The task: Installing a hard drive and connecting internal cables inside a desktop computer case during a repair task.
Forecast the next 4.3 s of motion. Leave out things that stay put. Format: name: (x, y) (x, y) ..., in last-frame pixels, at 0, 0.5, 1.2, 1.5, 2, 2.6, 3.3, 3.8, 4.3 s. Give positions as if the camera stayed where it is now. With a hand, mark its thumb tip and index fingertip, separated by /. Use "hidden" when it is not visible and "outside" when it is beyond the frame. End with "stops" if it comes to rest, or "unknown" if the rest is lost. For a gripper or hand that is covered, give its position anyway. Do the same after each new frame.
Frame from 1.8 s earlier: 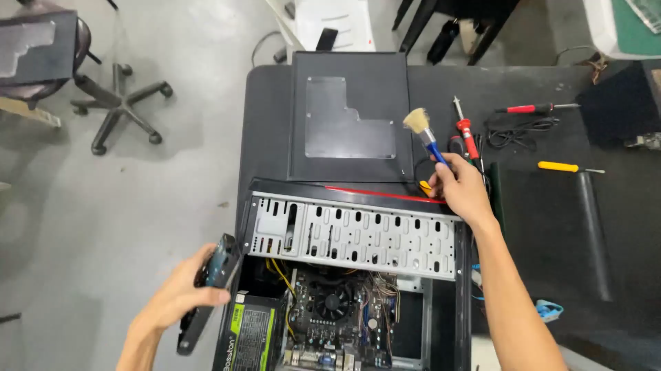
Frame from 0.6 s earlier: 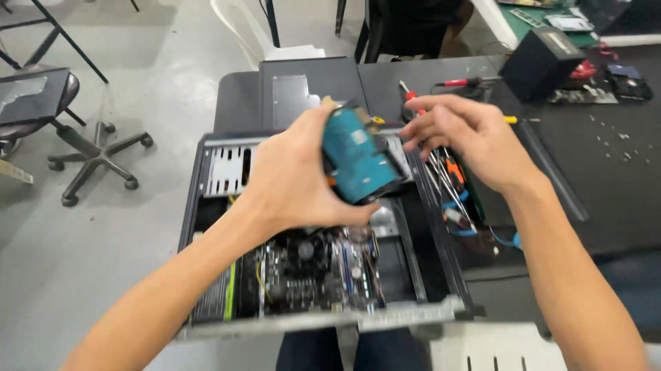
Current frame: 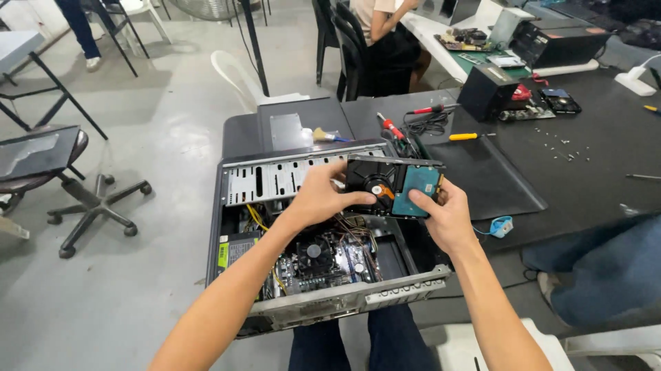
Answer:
hard drive with teal circuit board: (395, 188) (385, 192) (387, 215) (386, 222) (393, 215) (396, 215) (390, 211) (387, 208) (390, 201)
left hand: (376, 199)/(365, 172) (368, 195)/(355, 189) (370, 216)/(365, 191) (373, 211)/(361, 207) (398, 201)/(386, 227) (394, 208)/(379, 233) (394, 214)/(377, 228) (389, 202)/(367, 213) (383, 216)/(380, 220)
right hand: (408, 192)/(412, 177) (399, 201)/(405, 185) (390, 225)/(389, 198) (388, 231)/(393, 214) (394, 219)/(398, 206) (394, 233)/(406, 223) (388, 238)/(404, 221) (389, 221)/(402, 207) (392, 211)/(406, 198)

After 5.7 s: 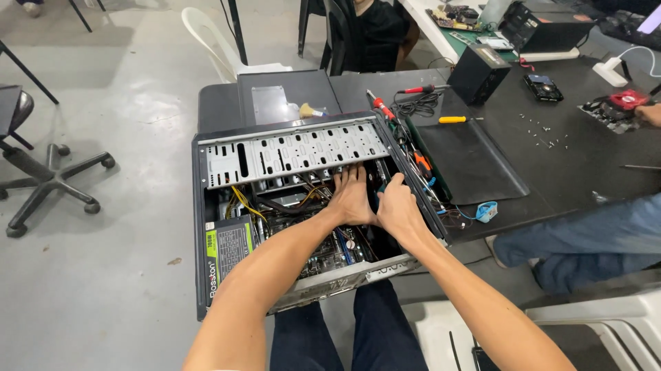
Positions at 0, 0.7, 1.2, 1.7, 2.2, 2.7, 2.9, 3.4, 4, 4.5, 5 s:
hard drive with teal circuit board: (382, 183) (376, 184) (371, 182) (375, 179) (377, 176) (381, 170) stops
left hand: (386, 227)/(360, 168) (382, 227)/(366, 161) (307, 243)/(315, 214) (362, 192)/(364, 200) (386, 161)/(365, 174) (385, 157)/(377, 175) (400, 162)/(383, 177) (391, 164)/(374, 178) (399, 160)/(376, 175) (397, 162)/(374, 178) (400, 168)/(372, 181)
right hand: (383, 195)/(396, 183) (379, 195)/(393, 186) (374, 190)/(390, 181) (371, 185)/(390, 177) (378, 188)/(388, 182) (382, 195)/(391, 180) (383, 193)/(393, 178) (386, 199)/(397, 182) (389, 202)/(399, 176) (389, 204)/(400, 182) (394, 208)/(401, 191)

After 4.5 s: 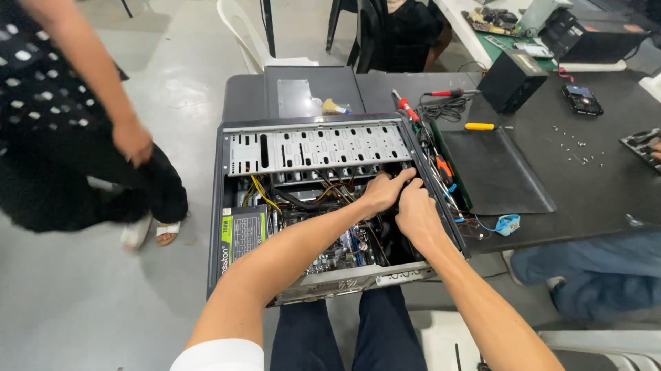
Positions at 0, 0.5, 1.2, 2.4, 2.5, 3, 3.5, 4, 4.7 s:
left hand: (417, 170)/(392, 183) (419, 177)/(390, 186) (413, 168)/(393, 185) (429, 168)/(399, 173) (431, 176)/(407, 172) (404, 192)/(392, 181) (397, 187)/(388, 184) (359, 199)/(362, 191) (277, 161)/(260, 144)
right hand: (405, 212)/(418, 190) (409, 216)/(418, 199) (408, 205)/(416, 189) (421, 197)/(429, 162) (418, 189)/(429, 161) (419, 172)/(429, 166) (423, 176)/(435, 166) (420, 160)/(434, 159) (426, 186)/(431, 165)

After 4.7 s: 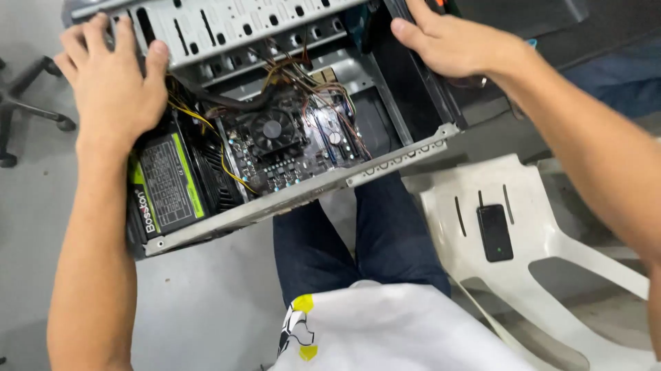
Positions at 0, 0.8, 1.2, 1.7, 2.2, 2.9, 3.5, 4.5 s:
open desktop computer case: (271, 103) (272, 89) (273, 89) (259, 86) stops
multicolored power cable with black connector: hidden hidden (248, 90) (264, 90) (240, 103) (255, 70) (241, 70) (260, 71)
left hand: (160, 45)/(125, 22) (153, 85)/(171, 108) (227, 159)/(232, 111) (256, 152)/(269, 136) (312, 139)/(313, 140) (235, 57)/(228, 67) (214, 49)/(172, 51) (243, 69)/(238, 70)
right hand: (397, 23)/outside (394, 17)/outside (406, 21)/(418, 27) (370, 27)/outside (216, 100)/(224, 113) (277, 82)/(275, 88) (286, 102)/(280, 109) (267, 71)/(265, 75)

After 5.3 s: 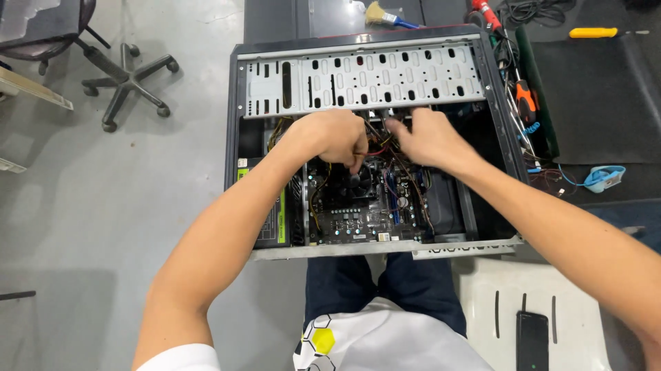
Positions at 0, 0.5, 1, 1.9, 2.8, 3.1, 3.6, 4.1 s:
multicolored power cable with black connector: (380, 149) (394, 138) (405, 163) (472, 139) (478, 117) (434, 153) (437, 154) (449, 135)
left hand: (351, 161)/(357, 171) (382, 155)/(366, 143) (424, 142)/(411, 145) (469, 151)/(471, 142) (433, 107)/(442, 101) (421, 117)/(426, 97) (414, 124)/(435, 95) (418, 113)/(432, 90)
right hand: (378, 135)/(406, 140) (412, 121)/(414, 126) (398, 178)/(397, 177) (484, 128)/(500, 119) (524, 89)/(521, 72) (464, 143)/(455, 130) (463, 152)/(451, 145) (482, 122)/(479, 108)

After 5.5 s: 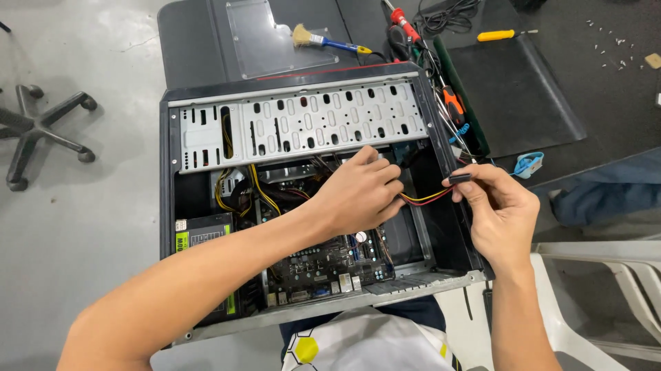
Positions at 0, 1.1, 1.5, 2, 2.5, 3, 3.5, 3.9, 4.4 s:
multicolored power cable with black connector: (423, 199) (427, 202) (419, 201) (407, 201) (405, 197) (405, 196) (405, 197) (403, 195) (410, 198)
left hand: (404, 200)/(385, 196) (397, 208)/(393, 203) (403, 201)/(408, 160) (409, 153)/(430, 127) (411, 146)/(429, 128) (410, 144)/(426, 129) (410, 143)/(425, 128) (413, 143)/(428, 129) (435, 110)/(449, 80)
right hand: (462, 178)/(457, 175) (462, 174)/(463, 167) (435, 169)/(441, 167) (422, 162)/(428, 161) (423, 162)/(430, 162) (422, 162)/(431, 165) (421, 163)/(428, 163) (421, 162)/(429, 162) (425, 162)/(444, 147)

